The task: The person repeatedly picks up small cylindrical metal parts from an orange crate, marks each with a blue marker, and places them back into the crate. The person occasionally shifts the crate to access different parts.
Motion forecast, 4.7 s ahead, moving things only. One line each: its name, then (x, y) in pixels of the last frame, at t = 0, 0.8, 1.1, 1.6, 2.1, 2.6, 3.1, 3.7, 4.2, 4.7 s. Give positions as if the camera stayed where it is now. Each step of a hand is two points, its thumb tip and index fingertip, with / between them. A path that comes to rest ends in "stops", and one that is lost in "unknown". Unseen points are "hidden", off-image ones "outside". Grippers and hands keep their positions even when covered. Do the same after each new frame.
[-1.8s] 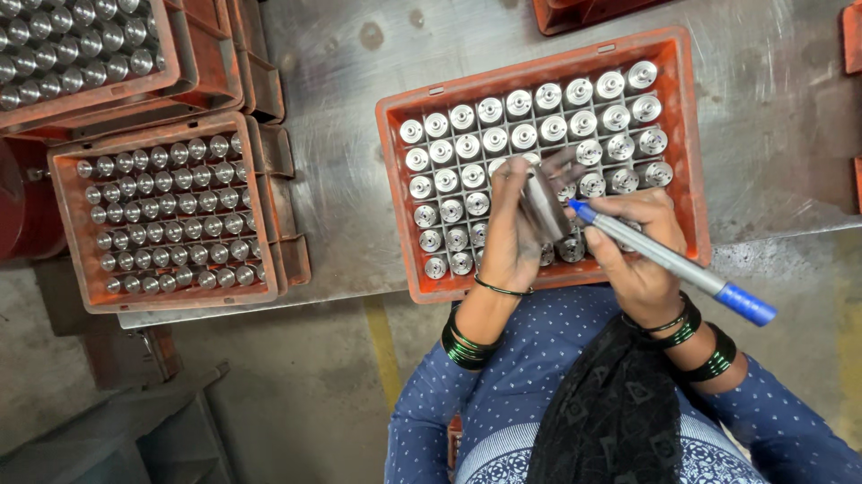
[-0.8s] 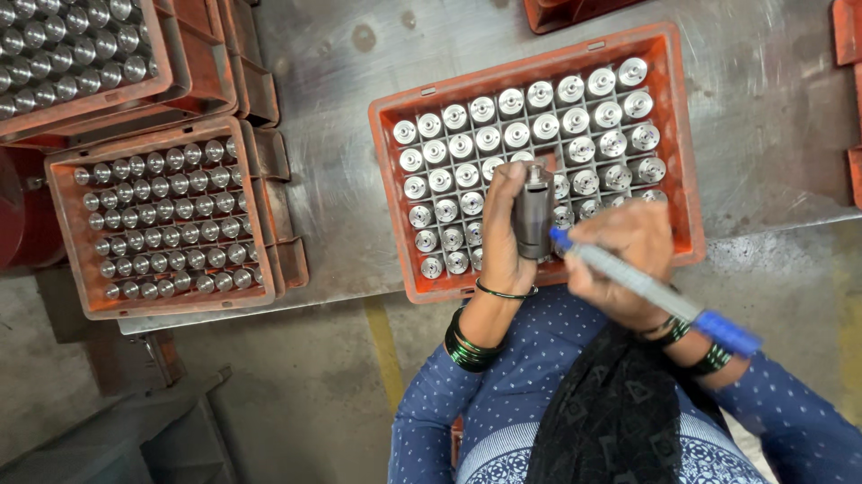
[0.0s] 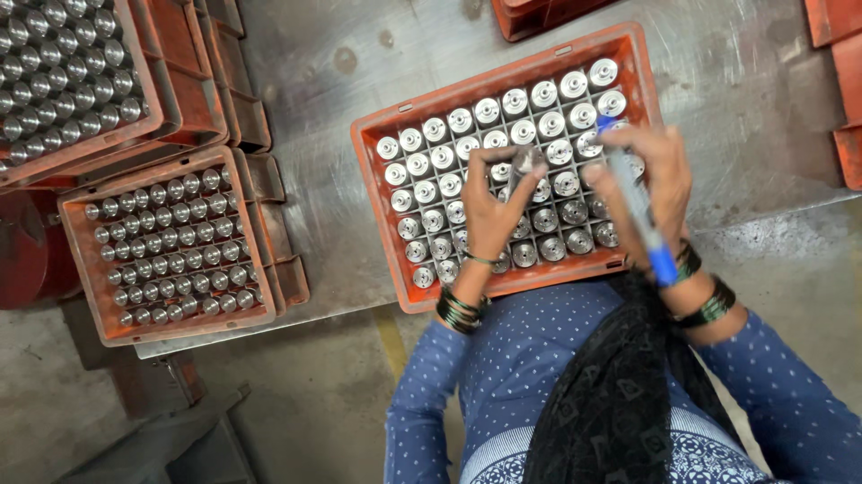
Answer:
blue marker: (636, 202) (573, 159) (596, 167) (650, 247) (631, 272) (640, 266) (719, 173) (601, 167) (604, 208) (664, 318)
cylindrical metal part: (559, 152) (556, 151) (553, 145) (512, 202) (516, 211) (531, 207) (549, 184) (540, 158) (549, 156) (560, 153)
cylindrical metal part: (589, 144) (589, 144) (589, 144) (589, 144) (589, 144) (589, 144) (589, 144) (579, 149) (566, 154) (546, 229)
left hand: (539, 168)/(512, 151) (544, 167)/(529, 135) (487, 134)/(505, 135) (485, 161)/(520, 167) (487, 164)/(529, 167) (501, 163)/(538, 170) (510, 142)/(545, 138) (554, 144)/(543, 131) (493, 162)/(519, 160) (529, 185)/(556, 192)
right hand: (593, 176)/(612, 154) (540, 164)/(554, 126) (541, 169)/(569, 131) (561, 230)/(574, 203) (547, 239)/(560, 225) (566, 231)/(579, 214) (674, 138)/(682, 124) (571, 166)/(578, 139) (555, 212)/(572, 176) (580, 268)/(600, 252)

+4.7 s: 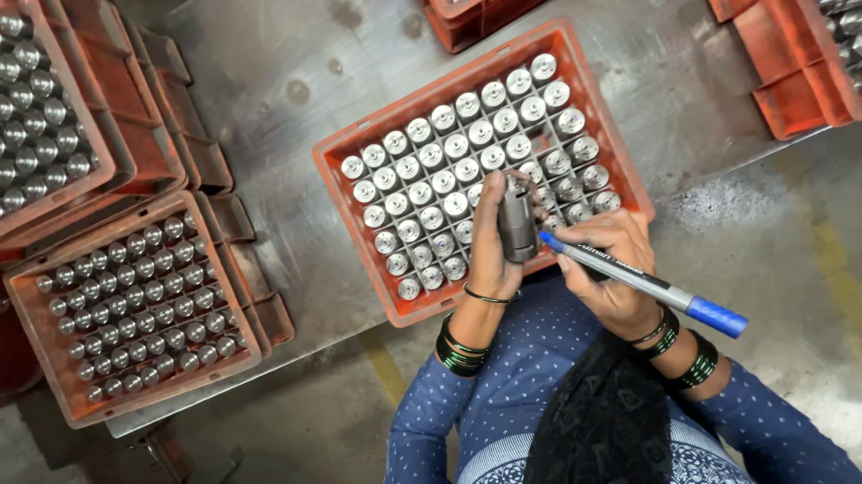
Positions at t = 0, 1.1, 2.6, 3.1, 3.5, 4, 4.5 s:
blue marker: (642, 282) (661, 274) (572, 140) (628, 184) (679, 231) (694, 229) (680, 240)
cylindrical metal part: (517, 219) (521, 221) (540, 132) stops
cylindrical metal part: (570, 121) (570, 121) hidden (564, 136) (555, 178) (555, 194) (561, 196)
left hand: (494, 181)/(520, 185) (487, 176)/(523, 185) (564, 125)/(546, 99) (504, 137)/(535, 137) (523, 144)/(561, 150) stops
right hand: (556, 251)/(572, 231) (573, 247)/(586, 231) (553, 146)/(548, 102) (561, 200)/(599, 155) (607, 203)/(622, 178) (602, 205)/(617, 187) (598, 212)/(613, 199)

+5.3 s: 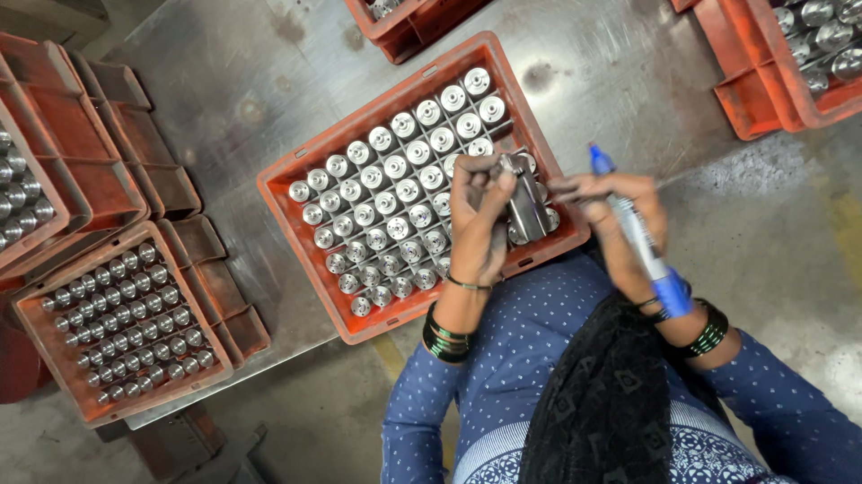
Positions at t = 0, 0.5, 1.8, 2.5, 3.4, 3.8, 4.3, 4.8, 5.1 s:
blue marker: (638, 231) (650, 208) (625, 233) (621, 279) (612, 264) (578, 189) (554, 179) (600, 178) (620, 242)
cylindrical metal part: (524, 199) (500, 129) (507, 137) stops
cylindrical metal part: (524, 163) (524, 163) (478, 212) (480, 230) (490, 226) (514, 191) (518, 162) stops
cylindrical metal part: hidden hidden hidden hidden hidden hidden hidden (450, 236) (469, 241)
left hand: (508, 177)/(494, 166) (520, 130)/(491, 114) (449, 180)/(475, 168) (447, 186)/(487, 193) (452, 182)/(491, 180) (498, 146)/(498, 132) (498, 183)/(506, 150) (424, 195)/(462, 194) (443, 205)/(484, 203)
right hand: (582, 214)/(595, 186) (611, 180)/(624, 170) (566, 206)/(585, 170) (532, 256)/(547, 238) (529, 238)/(541, 230) (523, 182)/(548, 146) (528, 181)/(536, 154) (543, 166)/(559, 138) (543, 225)/(557, 197)

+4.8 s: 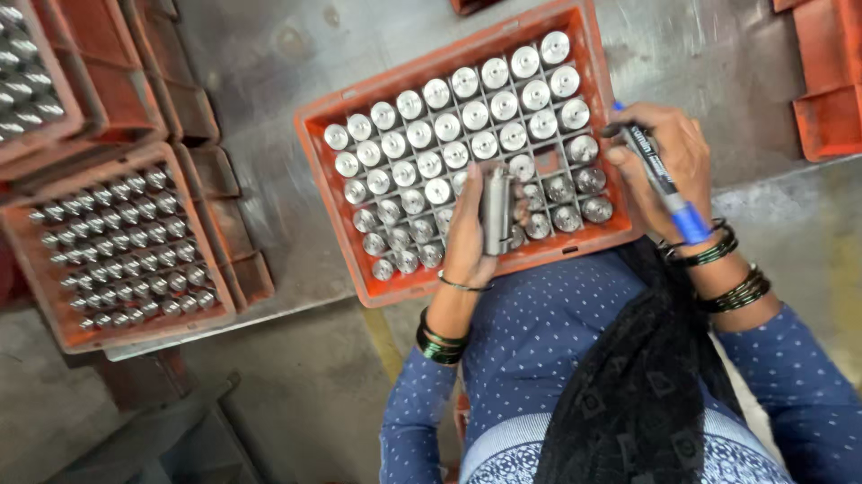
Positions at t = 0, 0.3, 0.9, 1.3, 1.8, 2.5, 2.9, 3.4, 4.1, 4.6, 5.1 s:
blue marker: (660, 175) (675, 244) (645, 286) (639, 299) (724, 220) (719, 193) (731, 185) (702, 269) (675, 278) (650, 277) (659, 201)
cylindrical metal part: (497, 210) (518, 218) (520, 225) (528, 223) (542, 159) (551, 159) stops
cylindrical metal part: (521, 168) (521, 168) (521, 168) (521, 168) (516, 167) (510, 166) (527, 170) (514, 201) (537, 209) (530, 194) (520, 167)
left hand: (470, 162)/(507, 169) (488, 176)/(531, 182) (479, 174)/(529, 183) (488, 171)/(532, 178) (543, 170)/(534, 142) (503, 181)/(518, 145) (516, 215)/(476, 166) (483, 158)/(518, 158) (506, 159)/(543, 162) (516, 156)/(529, 156) (482, 193)/(490, 160)
right hand: (601, 153)/(625, 125) (593, 215)/(615, 187) (556, 248)/(573, 235) (558, 250)/(574, 237) (632, 194)/(653, 181) (629, 180)/(645, 163) (639, 173)/(655, 158) (595, 248)/(617, 227) (576, 233)/(594, 226) (573, 237)/(590, 226) (586, 194)/(603, 177)

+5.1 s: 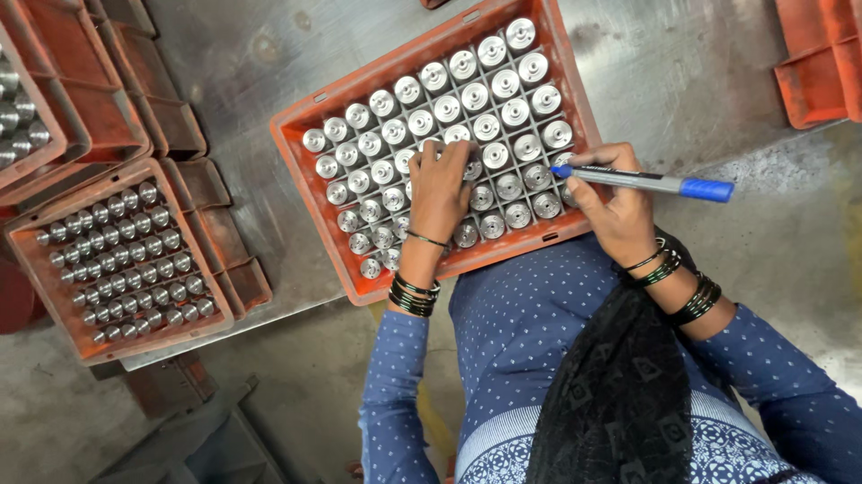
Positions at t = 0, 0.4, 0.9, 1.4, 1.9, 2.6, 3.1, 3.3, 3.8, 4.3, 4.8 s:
blue marker: (642, 181) (654, 179) (620, 236) (609, 253) (602, 245) (639, 204) (641, 206) (635, 205) (651, 203) (664, 243) (618, 287)
cylindrical metal part: (470, 168) (457, 172) (477, 198) (491, 206) (493, 204) (456, 170) (470, 168) stops
cylindrical metal part: (442, 178) (442, 178) (442, 178) (442, 178) (442, 178) (442, 178) (442, 178) (446, 175) (443, 200) (495, 198) (505, 204)
left hand: (469, 186)/(472, 152) (460, 193)/(418, 168) (449, 164)/(484, 165) (466, 164)/(498, 158) (459, 158)/(498, 163) (463, 181)/(439, 160) (454, 187)/(426, 145) (465, 184)/(440, 146) (411, 157)/(452, 147) (464, 152)/(507, 154) (480, 158)/(519, 154)
right hand: (569, 180)/(585, 161) (578, 179)/(593, 160) (540, 227)/(552, 208) (529, 221)/(542, 209) (527, 223)/(541, 209) (558, 196)/(579, 179) (562, 200)/(584, 180) (557, 200)/(578, 180) (567, 196)/(588, 176) (565, 228)/(583, 207) (537, 243)/(553, 229)

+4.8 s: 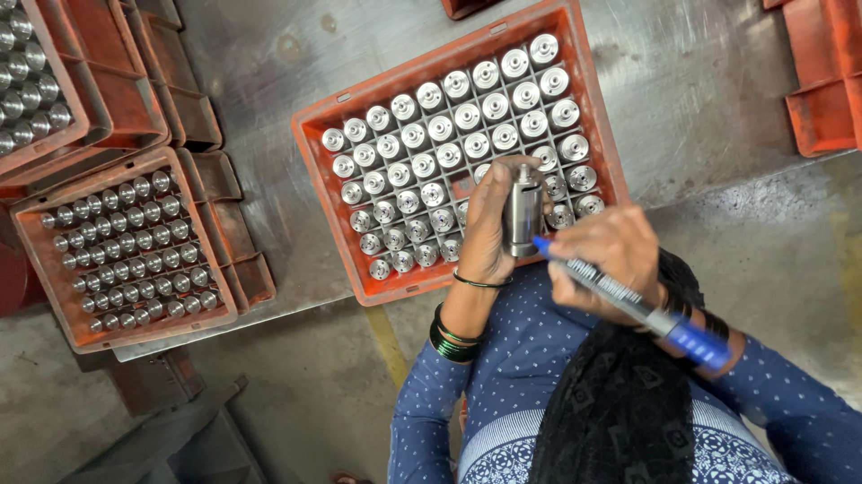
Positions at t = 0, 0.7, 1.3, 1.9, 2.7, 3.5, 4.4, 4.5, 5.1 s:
blue marker: (630, 300) (640, 260) (629, 199) (629, 201) (643, 194) (629, 243) (592, 287) (598, 280) (645, 213)
cylindrical metal part: (523, 211) (498, 204) (453, 191) (458, 188) stops
cylindrical metal part: (432, 195) (432, 195) hidden hidden (422, 199) (476, 232) (485, 232) (488, 231) (428, 193)
left hand: (497, 166)/(534, 165) (483, 164)/(487, 163) (460, 203)/(434, 182) (464, 208)/(454, 183) (417, 204)/(379, 185) (441, 198)/(481, 191) (448, 194)/(488, 193) (453, 192)/(490, 191) (448, 197)/(414, 181)
right hand: (550, 253)/(567, 239) (561, 231)/(577, 218) (572, 195)/(587, 183) (572, 195)/(587, 183) (582, 186)/(598, 174) (547, 242)/(562, 222) (521, 260)/(527, 250) (522, 257)/(530, 245) (566, 202)/(585, 189)

